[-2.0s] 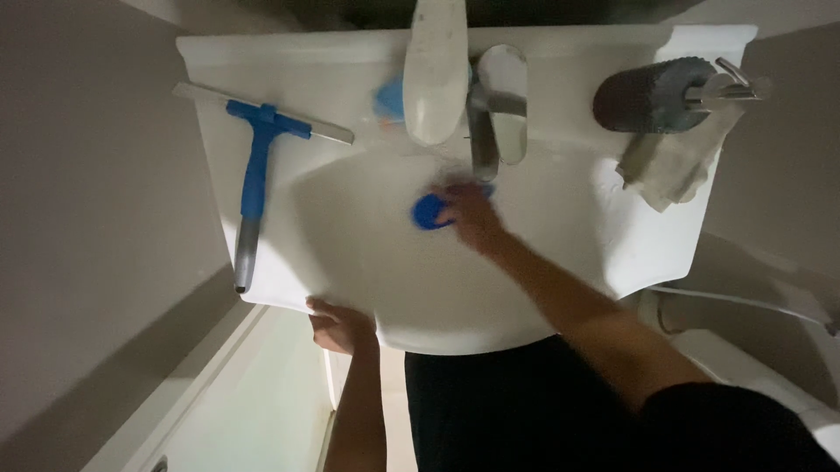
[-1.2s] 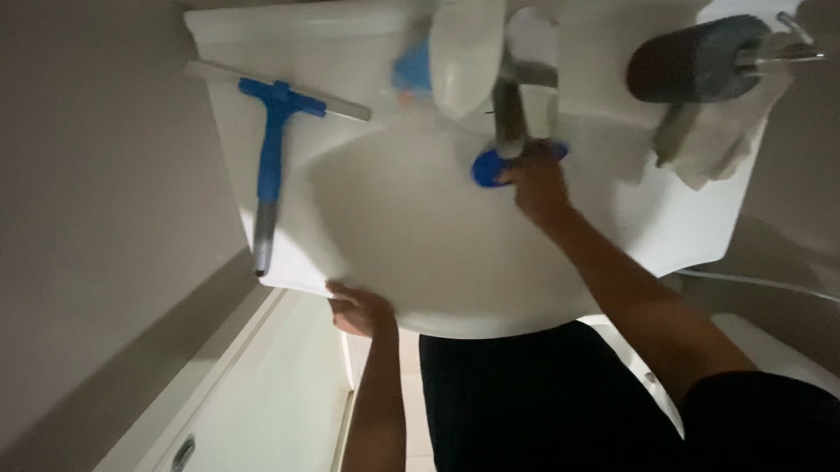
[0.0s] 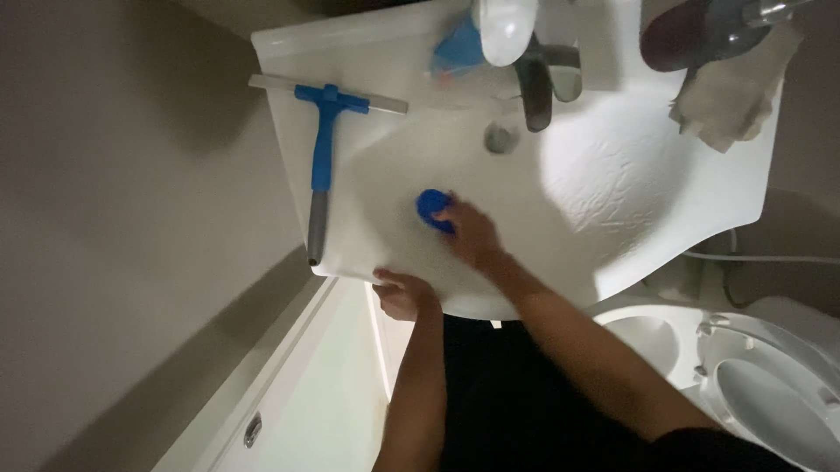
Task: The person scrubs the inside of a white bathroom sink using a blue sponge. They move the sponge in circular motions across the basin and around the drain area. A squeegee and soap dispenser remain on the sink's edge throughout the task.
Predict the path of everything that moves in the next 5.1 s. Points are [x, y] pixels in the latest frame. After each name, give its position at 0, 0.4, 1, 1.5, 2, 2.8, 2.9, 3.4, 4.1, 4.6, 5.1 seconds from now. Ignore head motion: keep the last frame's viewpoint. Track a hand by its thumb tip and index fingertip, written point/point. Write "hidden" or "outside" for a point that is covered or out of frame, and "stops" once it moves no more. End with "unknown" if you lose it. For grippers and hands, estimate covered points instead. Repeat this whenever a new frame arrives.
blue scrub brush: [440, 212] [520, 245] [434, 185] [531, 170] [429, 194] [472, 259] [495, 268] [604, 246] [706, 181] [552, 237] [540, 196]
left hand: [371, 271]/[390, 281] [372, 270]/[389, 278] [373, 271]/[391, 278] [374, 273]/[392, 278] [372, 273]/[388, 281] [374, 271]/[384, 279] [375, 268]/[384, 275] [376, 257]/[376, 262] [385, 252]/[384, 255] [424, 269]/[412, 275] [448, 273]/[421, 273]
right hand: [447, 233]/[439, 221] [525, 260]/[511, 244] [441, 204]/[433, 191] [535, 166]/[536, 157] [437, 218]/[423, 196] [475, 282]/[466, 264] [501, 289]/[491, 269] [594, 272]/[591, 244] [693, 205]/[687, 189] [570, 252]/[550, 240] [561, 208]/[543, 198]

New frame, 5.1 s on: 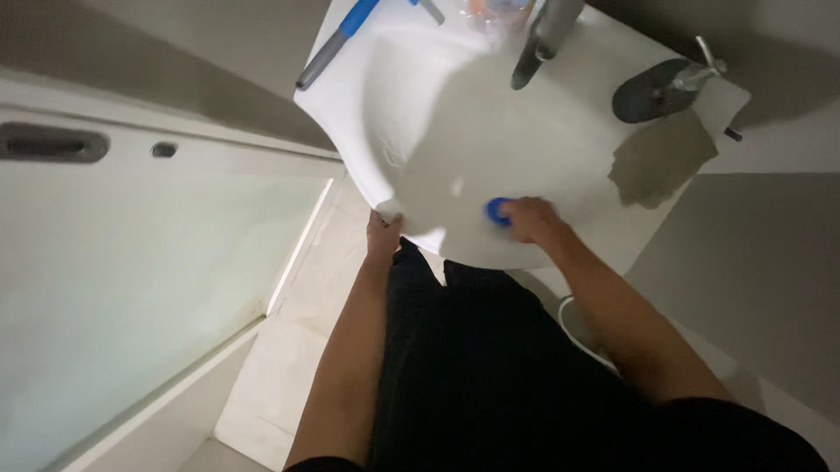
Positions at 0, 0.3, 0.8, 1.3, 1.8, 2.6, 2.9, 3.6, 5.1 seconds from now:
blue scrub brush: [505, 212] [457, 218] [497, 225] [452, 215] [409, 161] [411, 161] [390, 104] [428, 72] [469, 194]
left hand: [399, 215]/[379, 204] [394, 214]/[375, 205] [393, 214]/[375, 208] [400, 215]/[384, 213] [380, 192]/[375, 206] [324, 111]/[343, 128] [323, 122]/[344, 141] [320, 109]/[341, 124] [316, 121]/[337, 129]
right hand: [513, 231]/[506, 218] [460, 238]/[462, 222] [504, 238]/[500, 226] [457, 235]/[455, 221] [405, 182]/[412, 168] [406, 176]/[412, 155] [375, 118]/[390, 93] [411, 88]/[423, 61] [464, 198]/[455, 183]

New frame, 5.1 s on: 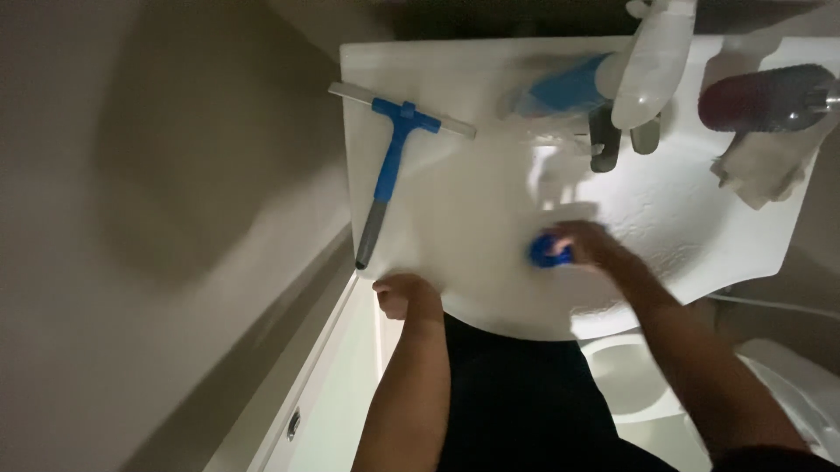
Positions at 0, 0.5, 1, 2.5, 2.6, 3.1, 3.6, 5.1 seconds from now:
blue scrub brush: [555, 250] [457, 227] [544, 234] [528, 220] [577, 190] [459, 191] [610, 213] [593, 183]
left hand: [374, 287]/[396, 279] [364, 286]/[385, 283] [366, 286]/[390, 279] [367, 292]/[386, 284] [369, 291]/[389, 282] [368, 293]/[389, 283] [366, 293]/[389, 285] [354, 284]/[366, 283]
right hand: [552, 256]/[533, 247] [461, 249]/[462, 224] [552, 247]/[542, 231] [525, 218]/[518, 221] [556, 204]/[552, 202] [458, 214]/[466, 199] [598, 234]/[603, 228] [582, 189]/[583, 184]

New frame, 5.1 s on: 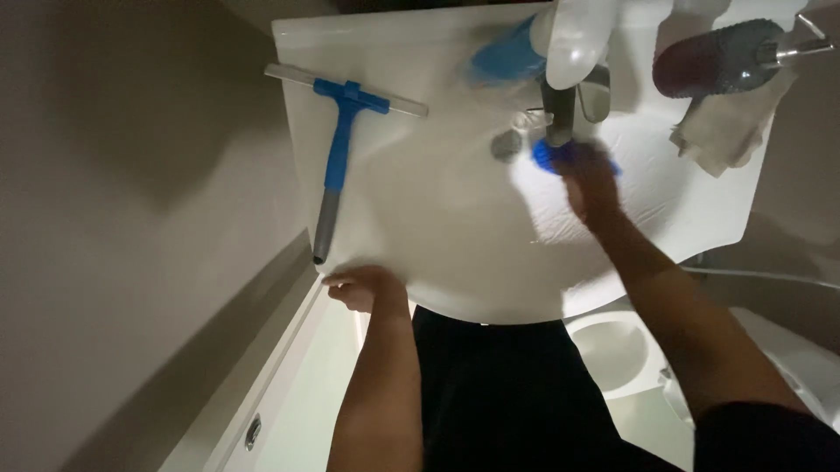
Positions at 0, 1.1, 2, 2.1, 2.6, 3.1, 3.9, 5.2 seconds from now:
blue scrub brush: [564, 157] [513, 178] [493, 165] [453, 171] [453, 241] [485, 143] [464, 217] [432, 211]
left hand: [324, 276]/[339, 275] [315, 254]/[326, 253] [312, 260]/[326, 256] [311, 260]/[326, 256] [307, 263]/[326, 253] [304, 265]/[322, 258] [314, 258]/[334, 263] [308, 273]/[327, 263]
right hand: [554, 164]/[555, 160] [507, 197]/[509, 162] [486, 184]/[488, 179] [445, 187]/[448, 180] [464, 254]/[458, 246] [478, 160]/[479, 159] [460, 242]/[458, 220] [436, 236]/[432, 220]

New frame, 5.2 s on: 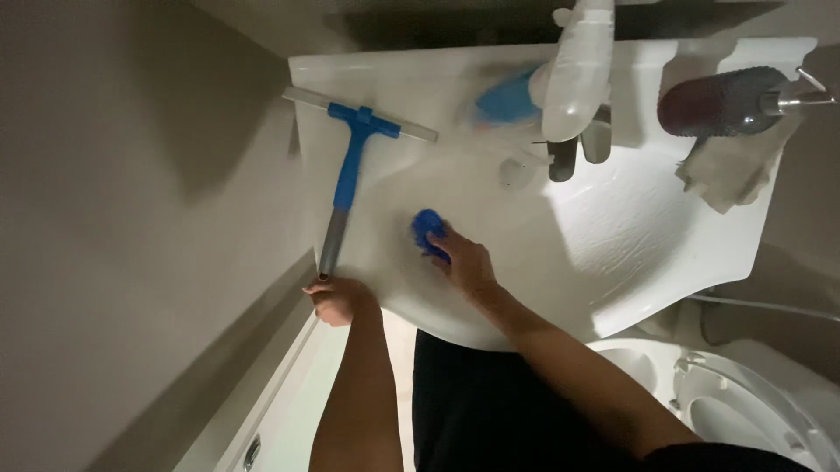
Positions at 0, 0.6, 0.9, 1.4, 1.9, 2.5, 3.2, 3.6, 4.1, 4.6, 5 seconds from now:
blue scrub brush: [432, 235] [535, 205] [440, 206] [563, 184] [449, 210] [536, 201] [596, 204] [447, 250] [514, 236] [461, 193] [591, 178]
right hand: [436, 259]/[432, 243] [532, 225]/[531, 209] [440, 222]/[440, 216] [547, 197]/[570, 196] [461, 225]/[451, 215] [529, 229]/[539, 222] [575, 209]/[583, 216] [457, 268]/[455, 253] [518, 235]/[514, 234] [471, 202]/[473, 207] [579, 189]/[588, 176]

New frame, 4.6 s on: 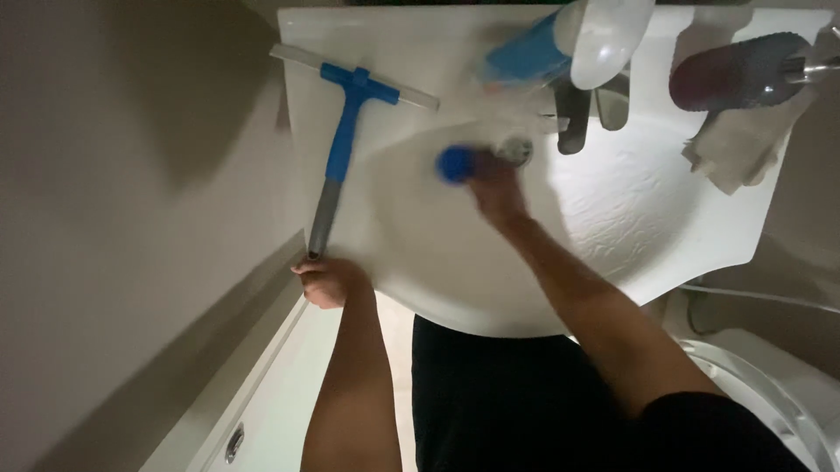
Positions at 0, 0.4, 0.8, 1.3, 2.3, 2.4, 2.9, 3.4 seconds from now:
blue scrub brush: [465, 165] [598, 152] [510, 225] [427, 210] [485, 154] [468, 181] [510, 218] [509, 213]
left hand: [295, 272]/[318, 264] [296, 268]/[321, 264] [301, 266]/[325, 261] [297, 269]/[318, 264] [303, 268]/[327, 267] [305, 265]/[326, 266] [298, 261]/[322, 260] [296, 246]/[298, 257]
right hand: [475, 175]/[477, 180] [585, 164]/[596, 150] [502, 235]/[510, 233] [431, 234]/[433, 222] [476, 178]/[480, 172] [470, 196]/[474, 196] [541, 230]/[525, 227] [672, 137]/[745, 101]

